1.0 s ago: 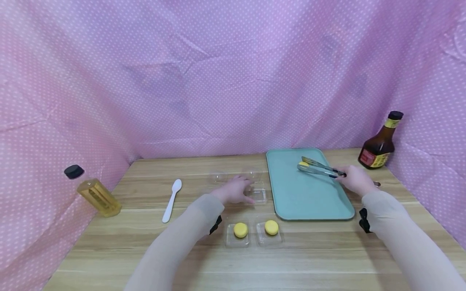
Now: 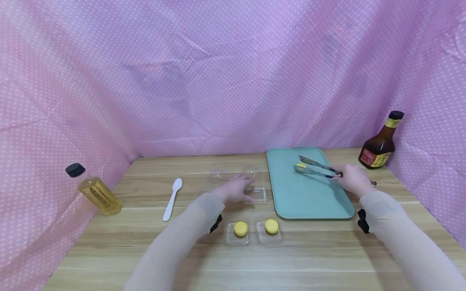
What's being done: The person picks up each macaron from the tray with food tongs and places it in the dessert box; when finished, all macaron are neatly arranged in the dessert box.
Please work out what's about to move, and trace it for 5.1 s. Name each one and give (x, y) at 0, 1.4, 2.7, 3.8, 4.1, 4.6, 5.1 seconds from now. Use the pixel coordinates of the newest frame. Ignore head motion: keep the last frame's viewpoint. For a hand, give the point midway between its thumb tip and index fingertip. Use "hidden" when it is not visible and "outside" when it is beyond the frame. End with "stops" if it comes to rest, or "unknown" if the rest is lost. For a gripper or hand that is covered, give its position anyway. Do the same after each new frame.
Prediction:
metal food tongs: (330, 171) (331, 173) (310, 182) (300, 189) (299, 189) (297, 188) (306, 187)
yellow macaron: (301, 167) (302, 166) (275, 177) (262, 190) (260, 191) stops
right hand: (332, 174) (332, 175) (313, 183) (297, 191) (297, 191) (296, 190) (305, 190)

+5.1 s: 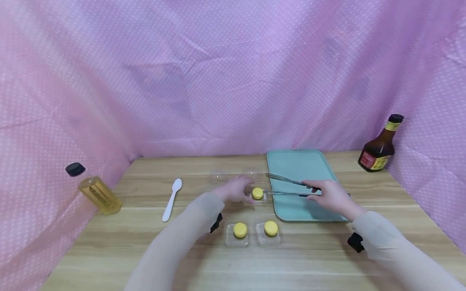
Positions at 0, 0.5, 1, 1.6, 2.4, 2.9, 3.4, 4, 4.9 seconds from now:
metal food tongs: (306, 189) (314, 189) (331, 190) (362, 194) (366, 196) stops
right hand: (305, 191) (316, 192) (330, 194) (363, 194) (369, 197) (372, 197) unknown

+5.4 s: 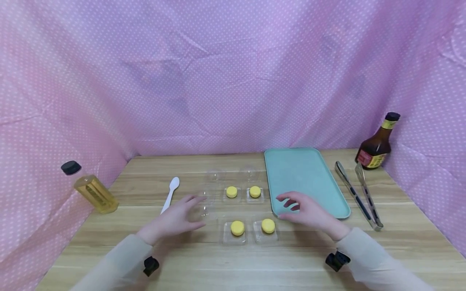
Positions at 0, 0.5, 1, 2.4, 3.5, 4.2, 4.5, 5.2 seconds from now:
clear plastic dessert box lid: (204, 212) (234, 212) (251, 216) (266, 226) stops
left hand: (204, 212) (235, 211) (251, 216) (259, 227) (260, 226) (257, 228) stops
right hand: (277, 209) (257, 214) (257, 216) (272, 227) (272, 226) (271, 227) stops

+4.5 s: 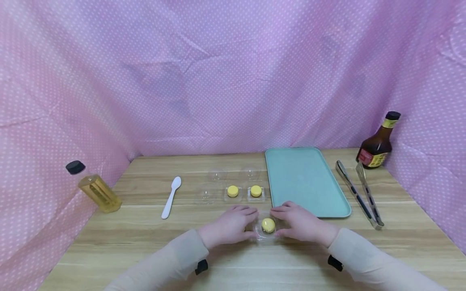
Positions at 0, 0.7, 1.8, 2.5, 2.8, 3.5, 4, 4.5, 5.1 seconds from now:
clear plastic dessert box lid: (207, 195) (207, 195) hidden (206, 195) (205, 195) (204, 198) (208, 195) (222, 203) (233, 214)
left hand: (258, 226) (256, 226) (222, 201) (209, 197) (208, 197) (204, 202) (208, 199) (221, 205) (230, 215)
right hand: (271, 226) (269, 227) (267, 222) (267, 222) (267, 219) (259, 208) (251, 204) (241, 206) (237, 216)

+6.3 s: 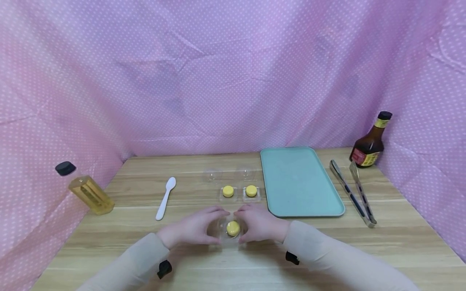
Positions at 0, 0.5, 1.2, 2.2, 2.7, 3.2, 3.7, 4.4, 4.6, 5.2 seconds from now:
left hand: (224, 230) (223, 232) (221, 232) (220, 230) (218, 224) (209, 199) (206, 181) (212, 178) (213, 178) (207, 181)
right hand: (234, 230) (233, 231) (234, 231) (233, 231) (233, 226) (240, 218) (251, 213) (254, 213) (255, 212) (256, 209)

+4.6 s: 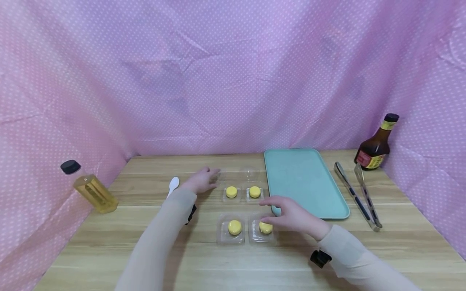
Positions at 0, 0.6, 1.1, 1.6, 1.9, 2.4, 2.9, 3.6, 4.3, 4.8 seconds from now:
clear plastic dessert box lid: (215, 176) (209, 180) (208, 182) (208, 182) (215, 178) (230, 186) (232, 189) stops
left hand: (216, 178) (210, 181) (209, 185) (206, 181) (214, 178) (227, 188) (230, 190) unknown
right hand: (259, 214) (260, 210) (258, 198) (253, 194) (250, 188) (241, 187) (238, 190) (237, 191) stops

